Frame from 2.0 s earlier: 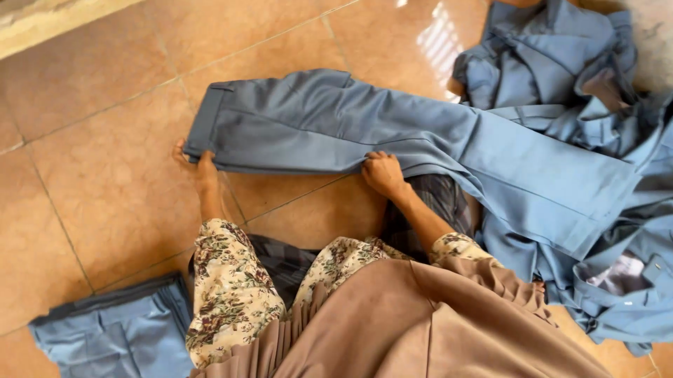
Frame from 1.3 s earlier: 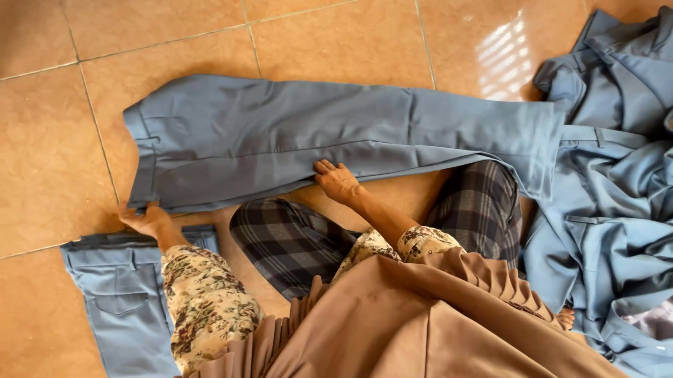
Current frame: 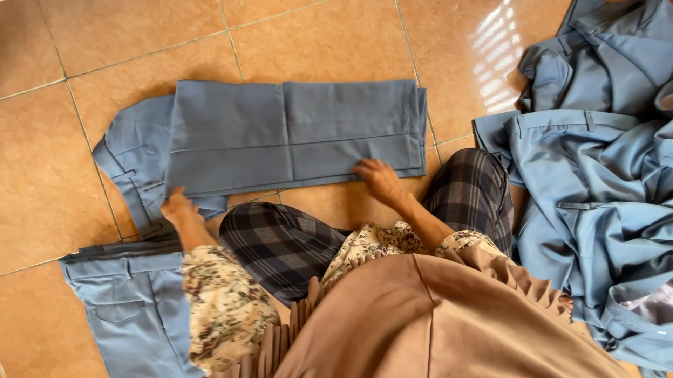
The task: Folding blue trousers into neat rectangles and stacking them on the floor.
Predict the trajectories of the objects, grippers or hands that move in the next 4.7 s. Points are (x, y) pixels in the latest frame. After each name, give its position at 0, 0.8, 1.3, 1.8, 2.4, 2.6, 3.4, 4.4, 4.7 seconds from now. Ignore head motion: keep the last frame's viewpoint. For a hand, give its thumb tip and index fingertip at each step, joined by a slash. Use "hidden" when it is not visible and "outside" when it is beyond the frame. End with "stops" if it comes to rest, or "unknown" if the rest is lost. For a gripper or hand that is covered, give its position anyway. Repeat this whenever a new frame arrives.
blue trousers: (268, 136) (266, 129) (268, 135) (269, 138) (336, 141) (306, 150) (275, 157) (343, 121) (330, 126)
left hand: (181, 185)/(169, 191) (289, 171)/(287, 168) (296, 184)/(295, 180) (300, 186)/(294, 159) (398, 185)/(410, 157) (394, 174)/(400, 156) (291, 187)/(280, 168) (281, 160)/(293, 162) (289, 176)/(276, 176)
right hand: (371, 175)/(356, 168) (409, 118)/(415, 122) (409, 134)/(429, 129) (414, 123)/(425, 120) (529, 72)/(540, 54) (442, 86)/(454, 67) (399, 154)/(413, 138) (313, 164)/(309, 140) (351, 180)/(354, 150)

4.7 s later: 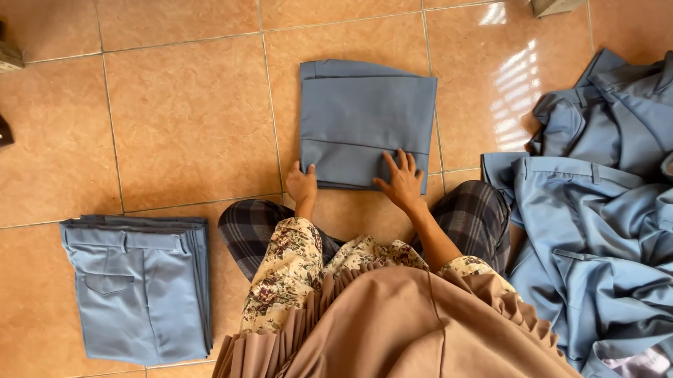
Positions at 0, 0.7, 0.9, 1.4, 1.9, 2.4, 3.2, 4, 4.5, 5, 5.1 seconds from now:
blue trousers: (366, 126) (346, 144) (310, 152) (349, 138) (345, 140) (359, 144) (138, 264) (158, 272) (152, 272) stops
left hand: (313, 165)/(300, 163) (313, 184)/(312, 181) (295, 180)/(287, 178) (370, 173)/(366, 183) (345, 192)/(334, 197) (337, 185)/(330, 180) (123, 363)/(106, 361) (136, 370)/outside (160, 264)/(130, 266) (219, 189)/(196, 180) (241, 171)/(224, 161)
right hand: (375, 181)/(384, 153) (382, 203)/(379, 169) (364, 210)/(353, 183) (373, 188)/(373, 192) (371, 183)/(370, 189) (421, 132)/(430, 143) (159, 237)/(171, 214) (201, 241)/(190, 218) (184, 236)/(163, 224) (249, 174)/(234, 154) (277, 163)/(269, 140)

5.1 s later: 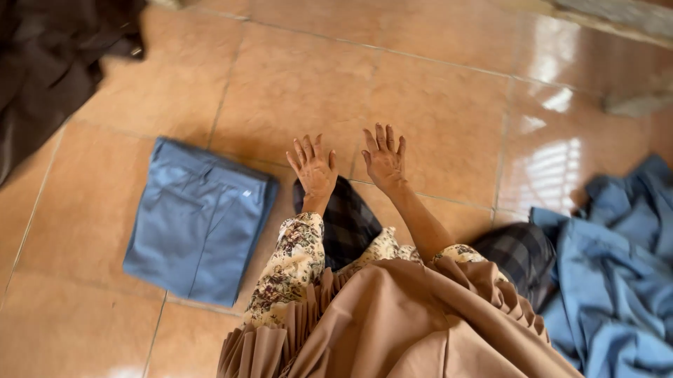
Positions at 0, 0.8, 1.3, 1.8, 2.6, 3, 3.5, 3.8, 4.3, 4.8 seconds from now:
blue trousers: outside outside outside outside outside outside outside outside outside (624, 314)
left hand: (331, 150)/(319, 137) (475, 216)/(486, 199) (538, 305)/(558, 297) (560, 332)/(569, 328) (579, 325)/(577, 318) (567, 363)/(569, 350) (664, 346)/(670, 346) (636, 320)/outside (592, 246)/(619, 247) (503, 130)/(513, 119)
right hand: (363, 153)/(365, 130) (510, 224)/(531, 214) (559, 335)/(586, 337) outside (641, 368)/outside (613, 372)/outside outside (653, 348)/(653, 342) (569, 356)/(578, 363) (646, 292)/(651, 299)

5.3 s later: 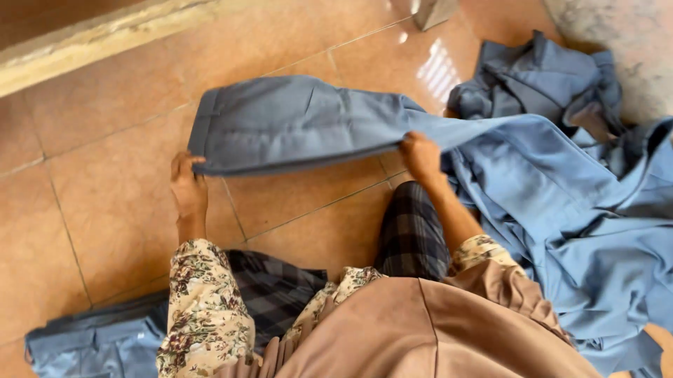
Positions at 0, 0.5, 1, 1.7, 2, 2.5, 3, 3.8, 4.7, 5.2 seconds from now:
blue trousers: (410, 131) (322, 172) (287, 182) (247, 179) (249, 172) (254, 195) (251, 192) (254, 194) (295, 188) (247, 204)
left hand: (199, 168)/(202, 161) (143, 263)/(140, 255) (276, 196)/(286, 207) (120, 193)/(157, 190) (118, 231)/(141, 223) (216, 232)/(200, 243) (286, 229)/(273, 208) (286, 233)/(276, 214) (379, 216)/(382, 194) (259, 217)/(268, 214)
right hand: (406, 147)/(407, 148) (324, 203)/(325, 204) (296, 213)/(298, 214) (415, 124)/(407, 119) (407, 151)/(399, 157) (403, 175)/(402, 171) (388, 173)/(398, 173) (384, 174)/(401, 168) (437, 124)/(446, 99) (304, 195)/(306, 175)

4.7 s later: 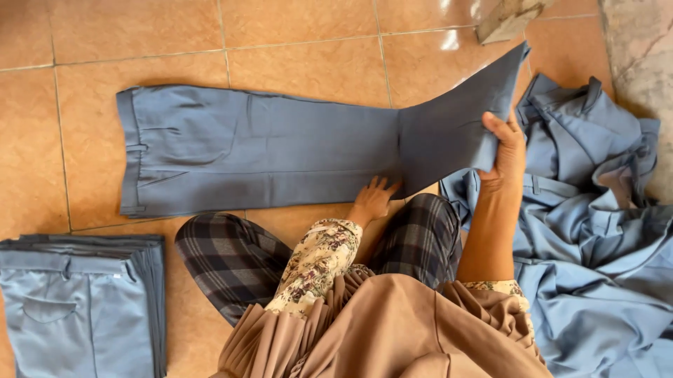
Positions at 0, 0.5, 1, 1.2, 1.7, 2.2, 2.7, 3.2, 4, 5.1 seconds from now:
blue trousers: (321, 149) (268, 155) (262, 154) (258, 155) (347, 155) (320, 158) (314, 157) (314, 167) (299, 158) (314, 171)
left hand: (388, 201)/(397, 181) (271, 172)/(279, 174) (282, 193)/(279, 174) (291, 200)/(283, 179) (372, 186)/(370, 183) (274, 187)/(268, 188) (270, 197)/(244, 187) (282, 204)/(268, 211) (344, 170)/(341, 151) (325, 233)/(317, 243)
right hand: (481, 119)/(496, 97) (325, 161)/(331, 141) (388, 178)/(404, 164) (392, 166)/(395, 160) (413, 134)/(419, 119) (320, 194)/(323, 176) (338, 225)/(341, 194) (348, 226)/(347, 190) (334, 210)/(335, 207) (377, 144)/(380, 142)

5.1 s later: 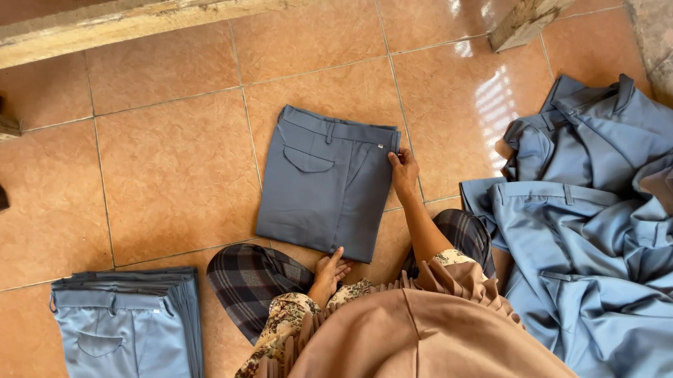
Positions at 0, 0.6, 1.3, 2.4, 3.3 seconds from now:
blue trousers: (328, 184) (325, 180) (326, 198) outside outside
left hand: (342, 246)/(334, 255) (343, 235)/(335, 240) (301, 247)/(307, 231) outside (118, 374)/outside
right hand: (390, 153)/(394, 151) (373, 176)/(387, 171) (385, 148)/(391, 130) (175, 334)/(165, 300) (168, 312)/(147, 298)

